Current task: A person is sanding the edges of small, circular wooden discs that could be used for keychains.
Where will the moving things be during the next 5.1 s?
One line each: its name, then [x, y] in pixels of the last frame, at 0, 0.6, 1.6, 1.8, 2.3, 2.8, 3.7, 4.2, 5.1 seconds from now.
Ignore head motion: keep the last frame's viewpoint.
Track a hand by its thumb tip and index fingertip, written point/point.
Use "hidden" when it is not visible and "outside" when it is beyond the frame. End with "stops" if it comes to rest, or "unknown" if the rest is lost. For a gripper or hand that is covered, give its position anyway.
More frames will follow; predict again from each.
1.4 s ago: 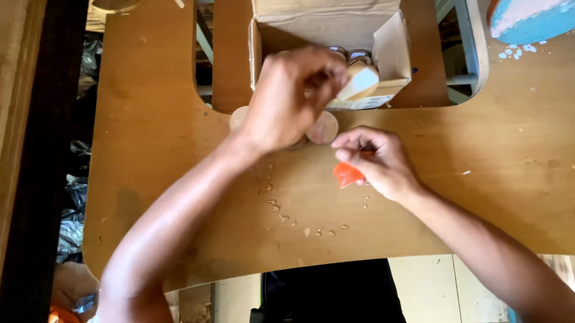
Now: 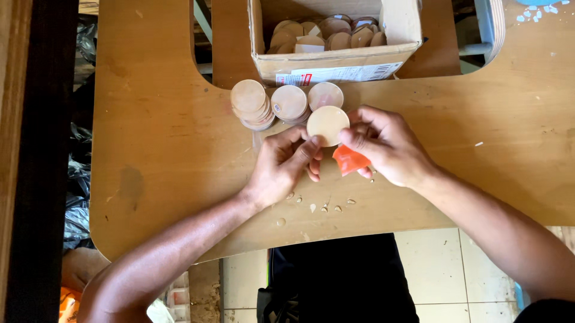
round wooden disc: [328, 126] [332, 135] [323, 136] [321, 133] [319, 135] [321, 133] [323, 133] [324, 135] [326, 143]
folded orange sandpaper: [350, 160] [363, 112] [344, 139] [340, 133] [337, 131] [345, 117] [328, 135] [334, 117] [345, 126]
left hand: [317, 140]/[321, 153] [320, 145]/[326, 154] [312, 138]/[321, 146] [310, 134]/[317, 144] [306, 133]/[313, 147] [307, 138]/[317, 149] [314, 140]/[324, 148] [313, 143]/[324, 144] [318, 141]/[326, 145]
right hand: [343, 135]/[340, 135] [352, 123]/[351, 115] [334, 136]/[330, 134] [332, 139]/[317, 126] [335, 148]/[318, 134] [344, 131]/[330, 120] [329, 143]/[322, 139] [333, 126]/[324, 119] [335, 131]/[344, 109]

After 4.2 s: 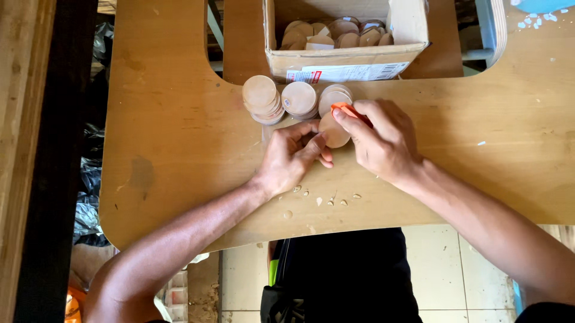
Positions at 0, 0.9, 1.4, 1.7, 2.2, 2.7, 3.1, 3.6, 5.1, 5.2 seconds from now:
round wooden disc: [335, 129] [337, 137] [340, 140] [342, 141] [339, 132] [337, 132] [336, 125] [336, 130] [335, 132] [337, 128]
folded orange sandpaper: [347, 110] [356, 120] [354, 129] [355, 126] [347, 136] [348, 137] [341, 145] [358, 122] [354, 128] [345, 139]
left hand: [324, 136]/[335, 138] [329, 135]/[337, 139] [333, 143]/[340, 144] [333, 148]/[340, 151] [331, 143]/[339, 149] [328, 138]/[336, 147] [329, 134]/[334, 141] stops
right hand: [345, 118]/[337, 113] [347, 124]/[356, 104] [348, 120]/[351, 124] [349, 118]/[355, 123] [337, 131]/[345, 133] [338, 129]/[341, 129] [324, 151]/[335, 130] [350, 122]/[351, 119] [343, 121]/[342, 116] [330, 132]/[330, 127]

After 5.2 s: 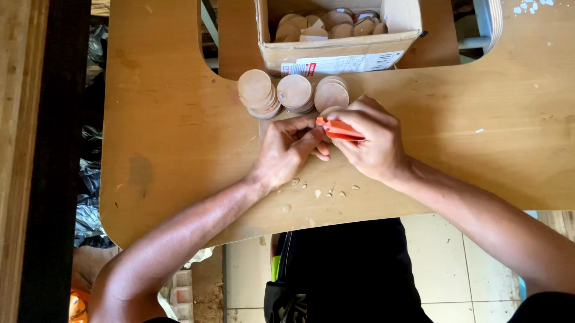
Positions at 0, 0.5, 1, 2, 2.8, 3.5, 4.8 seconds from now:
folded orange sandpaper: [341, 130] [347, 122] [343, 126] [334, 138] [337, 134] [336, 141] [337, 133]
right hand: [326, 123]/[325, 118] [336, 116]/[336, 112] [342, 111]/[335, 112] [343, 124]/[327, 123] [339, 124]/[331, 118] [342, 127]/[328, 128] [346, 118]/[323, 115]

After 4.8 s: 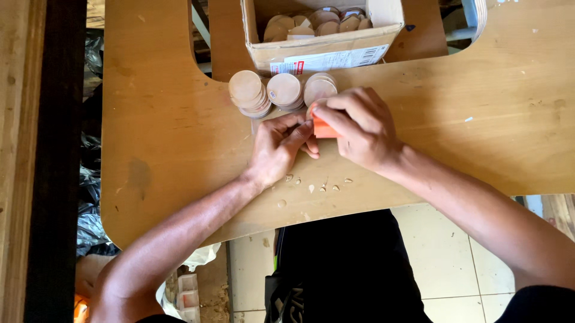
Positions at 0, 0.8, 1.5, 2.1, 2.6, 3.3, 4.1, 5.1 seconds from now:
folded orange sandpaper: [325, 127] [325, 138] [326, 125] [318, 151] [321, 141] [364, 86] [353, 91] [360, 89]
left hand: [311, 123]/[321, 133] [307, 121]/[317, 133] [303, 119]/[314, 131] [303, 121]/[310, 131] [302, 119]/[313, 131] [302, 118]/[308, 130] [305, 109]/[314, 116] [306, 108]/[313, 117]
right hand: [333, 111]/[310, 109] [328, 119]/[313, 121] [333, 111]/[316, 110] [320, 139]/[311, 138] [320, 132]/[313, 126] [356, 78]/[348, 73] [342, 92]/[341, 90] [342, 100]/[342, 73]

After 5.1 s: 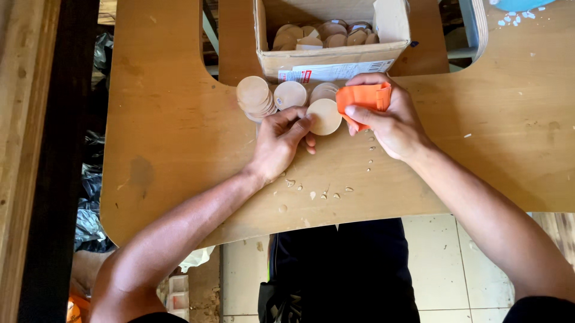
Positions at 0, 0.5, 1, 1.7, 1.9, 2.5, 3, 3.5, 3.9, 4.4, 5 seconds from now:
round wooden disc: [323, 117] [322, 117] [322, 115] [324, 118] [325, 118] [312, 114] [307, 114] [316, 119] stops
folded orange sandpaper: [364, 101] [354, 111] [353, 121] [360, 126] [358, 131] [333, 117] [326, 123] [332, 127] [336, 122] [326, 111] [333, 118]
right hand: [346, 111]/[347, 85] [345, 115]/[349, 98] [341, 124]/[354, 119] [360, 97]/[364, 91] [355, 109]/[344, 104] [314, 149]/[331, 92] [308, 149]/[323, 98] [309, 144]/[332, 108] [322, 143]/[328, 106] [336, 132]/[320, 100] [321, 132]/[325, 102]

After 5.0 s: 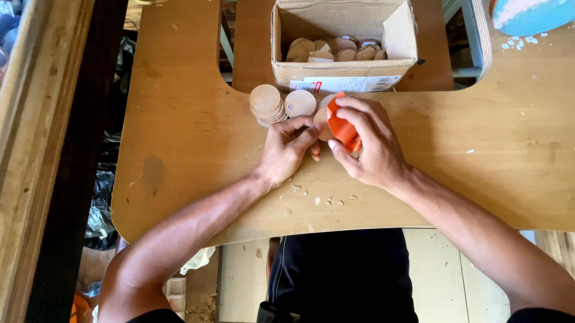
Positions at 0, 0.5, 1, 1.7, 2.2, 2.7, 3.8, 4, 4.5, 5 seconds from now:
left hand: [319, 126]/[325, 134] [320, 125]/[326, 131] [314, 125]/[319, 140] [313, 125]/[317, 139] [313, 124]/[317, 135] [316, 126]/[322, 129] [315, 127]/[319, 125] stops
right hand: [331, 140]/[336, 111] [343, 130]/[336, 115] [341, 137]/[333, 126] [341, 134]/[331, 125] [334, 143]/[324, 131] [333, 150]/[325, 141] [335, 152]/[326, 143] [340, 135]/[333, 123] stops

